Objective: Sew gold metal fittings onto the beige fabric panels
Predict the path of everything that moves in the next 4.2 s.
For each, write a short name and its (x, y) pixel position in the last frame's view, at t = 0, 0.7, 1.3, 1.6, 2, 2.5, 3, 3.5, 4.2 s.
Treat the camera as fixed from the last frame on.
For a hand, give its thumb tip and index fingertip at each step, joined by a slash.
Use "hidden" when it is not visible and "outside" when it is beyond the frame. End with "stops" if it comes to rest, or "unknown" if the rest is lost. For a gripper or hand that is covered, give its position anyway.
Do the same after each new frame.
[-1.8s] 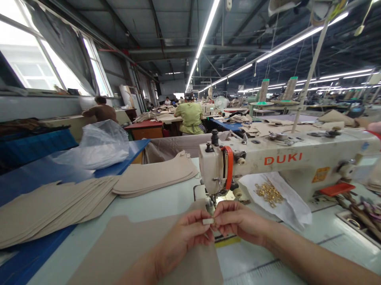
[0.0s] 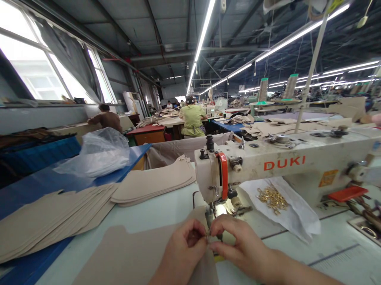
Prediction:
beige fabric panel: (150, 258) (150, 258) (150, 258) (150, 258) (150, 258) (150, 258) outside outside outside
small beige fabric tab: (210, 239) (210, 230) (209, 232) (211, 231) (211, 231) (208, 232) (206, 234) (208, 226) hidden
gold metal fitting: (208, 239) (208, 230) (207, 232) (209, 231) (209, 232) (205, 232) (200, 236) hidden hidden
left hand: (204, 244)/(205, 240) (211, 236)/(207, 232) (209, 234)/(207, 234) (211, 233)/(213, 233) (209, 233)/(212, 238) (201, 233)/(204, 220) (195, 256)/(198, 230) (206, 237)/(210, 244) (206, 236)/(211, 244)
right hand: (213, 248)/(215, 244) (217, 231)/(216, 238) (213, 236)/(213, 240) (212, 232)/(213, 239) (215, 231)/(208, 235) (220, 231)/(216, 239) (213, 238)/(209, 240) (212, 235)/(213, 239) (231, 269)/(225, 266)

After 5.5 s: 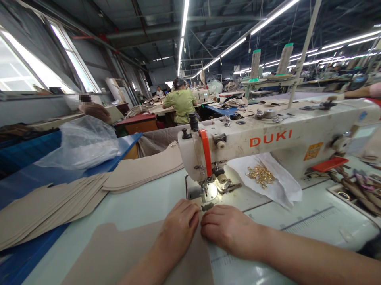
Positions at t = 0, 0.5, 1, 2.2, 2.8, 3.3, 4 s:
beige fabric panel: (142, 253) (140, 256) (137, 259) (160, 219) (155, 230) (159, 221) (157, 221)
left hand: (196, 211)/(201, 218) (197, 210)/(202, 217) (197, 212)/(202, 214) (203, 193)/(208, 195) (200, 203)/(207, 196) stops
right hand: (204, 239)/(207, 239) (203, 232)/(204, 231) (203, 231)/(205, 228) (211, 207)/(209, 206) (211, 217)/(212, 214) (209, 213)/(211, 212) (211, 213)/(210, 211)

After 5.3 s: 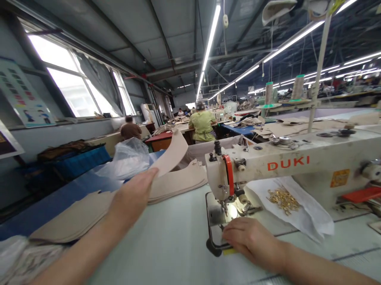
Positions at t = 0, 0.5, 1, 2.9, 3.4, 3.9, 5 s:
beige fabric panel: (167, 158) (169, 184) (163, 188) stops
beige fabric panel: (71, 218) (71, 218) (69, 222) outside (176, 284) (181, 266) (165, 251)
left hand: (148, 186)/(157, 174) (179, 194)/(175, 184) (96, 217)/(86, 222) unknown
right hand: (229, 241)/(225, 247) (229, 240)/(226, 250) (228, 245)/(225, 252) (210, 277)/(200, 249) (211, 276)/(200, 252) (213, 269)/(203, 249) (259, 184)/(260, 180)

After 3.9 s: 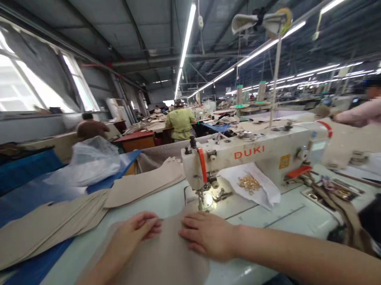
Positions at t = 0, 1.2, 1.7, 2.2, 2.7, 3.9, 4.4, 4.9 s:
beige fabric panel: (158, 255) (141, 247) stops
small beige fabric tab: hidden (185, 199) (187, 210) (192, 216) (187, 213) hidden hidden (192, 217)
gold metal fitting: hidden hidden (228, 193) (198, 217) (196, 214) hidden hidden (194, 218)
right hand: (189, 250)/(180, 237) (231, 174)/(232, 171) (231, 195)/(230, 195) (198, 223)/(200, 217) (194, 219)/(196, 218) unknown

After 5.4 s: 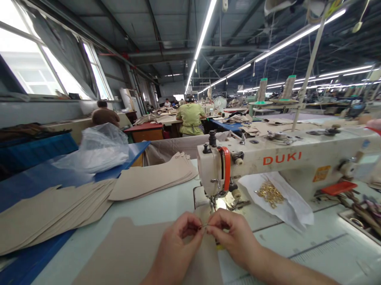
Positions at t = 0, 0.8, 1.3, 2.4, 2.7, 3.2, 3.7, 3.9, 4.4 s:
beige fabric panel: (143, 253) (143, 253) (143, 253) (150, 274) (152, 276) (156, 270) (153, 264) (154, 260) (157, 257)
small beige fabric tab: (204, 228) (208, 227) (209, 232) (210, 218) (211, 216) hidden hidden hidden hidden
left hand: (203, 231)/(201, 231) (204, 230)/(208, 234) (204, 234)/(206, 238) (206, 226)/(210, 231) (208, 225)/(211, 234) (208, 224)/(212, 231) stops
right hand: (207, 230)/(210, 233) (211, 230)/(210, 237) (216, 232)/(215, 238) (209, 223)/(214, 226) (213, 224)/(216, 230) (229, 253)/(221, 248) (217, 255)/(220, 255) (216, 257)/(221, 259) (217, 257)/(222, 259)

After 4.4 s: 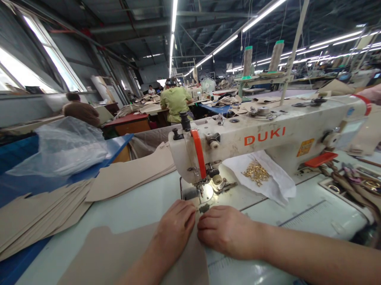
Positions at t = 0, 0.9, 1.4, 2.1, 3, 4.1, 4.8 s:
beige fabric panel: (136, 256) (130, 266) (148, 239) (149, 228) (145, 238) (146, 228) (116, 280)
left hand: (193, 212)/(198, 217) (193, 214)/(199, 216) (199, 199)/(205, 200) (197, 194)/(202, 195) (196, 203)/(200, 195) (195, 203)/(200, 195) (183, 233)/(187, 209)
right hand: (202, 243)/(207, 244) (200, 232)/(202, 230) (206, 214)/(208, 212) (206, 208)/(206, 206) (207, 219)/(208, 217) (206, 214)/(208, 214) (198, 241)/(197, 240)

